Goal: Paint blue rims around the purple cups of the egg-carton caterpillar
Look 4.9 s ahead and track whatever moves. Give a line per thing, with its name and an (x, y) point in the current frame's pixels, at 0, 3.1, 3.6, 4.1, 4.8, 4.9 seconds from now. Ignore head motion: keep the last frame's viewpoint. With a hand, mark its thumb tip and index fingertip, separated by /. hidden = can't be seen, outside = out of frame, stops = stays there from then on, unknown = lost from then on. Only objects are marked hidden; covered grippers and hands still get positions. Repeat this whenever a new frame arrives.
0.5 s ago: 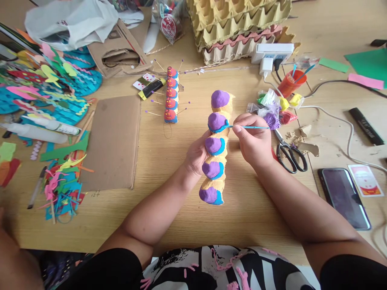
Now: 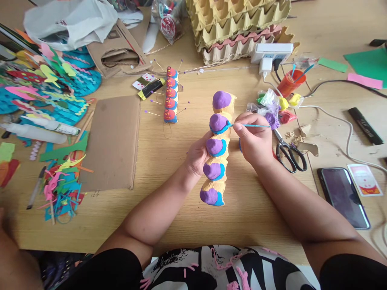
right hand: (233, 126)/(237, 127) (238, 119)/(243, 127) (243, 116)/(246, 126) (241, 117)/(246, 126) (239, 113)/(235, 120) (236, 116)/(229, 123)

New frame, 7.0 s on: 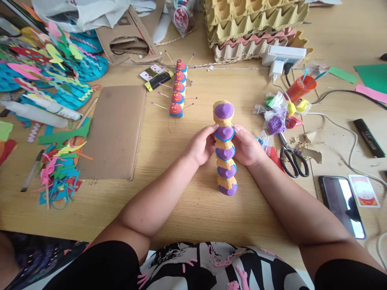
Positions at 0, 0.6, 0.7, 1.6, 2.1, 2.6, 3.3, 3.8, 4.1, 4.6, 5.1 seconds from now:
egg-carton caterpillar with purple cups: (225, 151) (226, 149) (226, 149) (229, 152) (229, 150) (231, 148) (232, 144) (228, 147) (228, 147) (229, 149) (230, 149)
left hand: (218, 119)/(223, 127) (215, 117)/(224, 124) (216, 119)/(222, 126) (218, 119)/(223, 129) (221, 122)/(222, 130) (223, 121)/(224, 130) (220, 119)/(223, 125) (222, 120)/(221, 129) (223, 121)/(221, 128) (224, 122)/(223, 129) (224, 125)/(226, 130)
right hand: (235, 125)/(229, 131) (239, 121)/(229, 131) (236, 124)/(232, 132) (238, 123)/(230, 130) (236, 121)/(230, 127) (242, 115)/(228, 127) (238, 122)/(232, 129) (236, 127)/(232, 132) (237, 127)/(232, 132) (241, 126)/(233, 132) (240, 123)/(234, 130)

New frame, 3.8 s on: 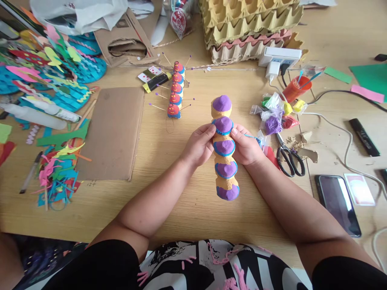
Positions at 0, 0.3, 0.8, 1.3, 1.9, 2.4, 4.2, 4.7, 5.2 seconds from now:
egg-carton caterpillar with purple cups: (224, 147) (225, 147) (226, 149) (227, 149) (228, 149) (223, 147) (238, 149) stops

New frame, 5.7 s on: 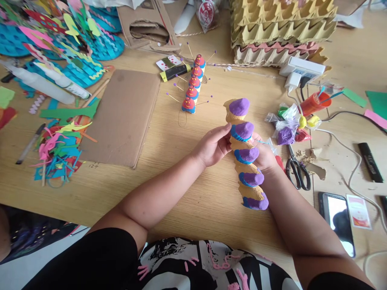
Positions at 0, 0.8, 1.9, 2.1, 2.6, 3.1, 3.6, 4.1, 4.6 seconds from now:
egg-carton caterpillar with purple cups: (246, 155) (241, 153) (239, 145) (235, 147) (229, 146) (230, 148) stops
thin blue brush-like tool: hidden (258, 142) (276, 134) (279, 133) (282, 140) (264, 142) stops
left hand: (229, 117)/(235, 127) (226, 113)/(237, 126) (236, 124)/(237, 129) (236, 125)/(235, 133) (228, 116)/(227, 134) (236, 122)/(228, 137) (240, 125)/(228, 138) stops
right hand: (246, 138)/(242, 140) (243, 135)/(241, 139) (256, 126)/(251, 125) (269, 120)/(273, 123) (253, 141)/(259, 138) (243, 138)/(242, 137) stops

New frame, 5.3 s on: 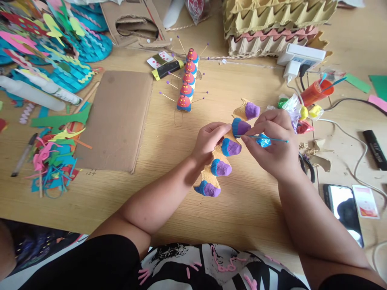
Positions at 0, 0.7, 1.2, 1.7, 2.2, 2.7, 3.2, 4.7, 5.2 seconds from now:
egg-carton caterpillar with purple cups: (230, 147) (231, 150) (233, 155) (233, 154) (233, 155) (233, 155) (234, 157) stops
left hand: (239, 121)/(225, 137) (241, 123)/(230, 138) (244, 131)/(235, 142) (245, 128)/(234, 140) (244, 131)/(236, 141) (241, 132)/(235, 142) (245, 134)/(237, 143) (243, 138)/(236, 145) (244, 137)/(237, 145)

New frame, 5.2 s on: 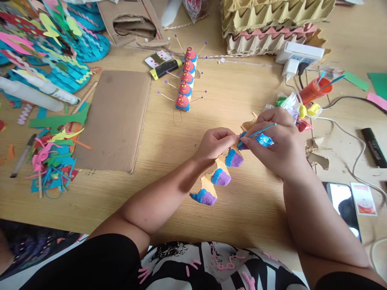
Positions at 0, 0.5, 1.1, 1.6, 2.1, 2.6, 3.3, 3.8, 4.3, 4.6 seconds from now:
egg-carton caterpillar with purple cups: (232, 158) (231, 157) (231, 158) (231, 159) (232, 158) (233, 152) (230, 141) stops
thin blue brush-like tool: (258, 132) (259, 135) (258, 131) (265, 130) (285, 119) (305, 113) (267, 131) (262, 132) (262, 134) (267, 135)
left hand: (242, 136)/(235, 144) (245, 132)/(234, 143) (242, 136)/(233, 144) (243, 137)/(234, 145) (245, 136)/(235, 145) (243, 128)/(233, 137) (236, 113)/(233, 133) (239, 114)/(236, 131) (236, 115)/(239, 130) (232, 114)/(236, 129)
right hand: (243, 136)/(245, 137) (242, 137)/(246, 140) (242, 137)/(244, 136) (245, 137)/(249, 137) (261, 123)/(259, 124) (280, 112)/(284, 117) (248, 129)/(250, 129) (245, 130)/(247, 132) (244, 130)/(250, 136) (251, 130)/(254, 136)

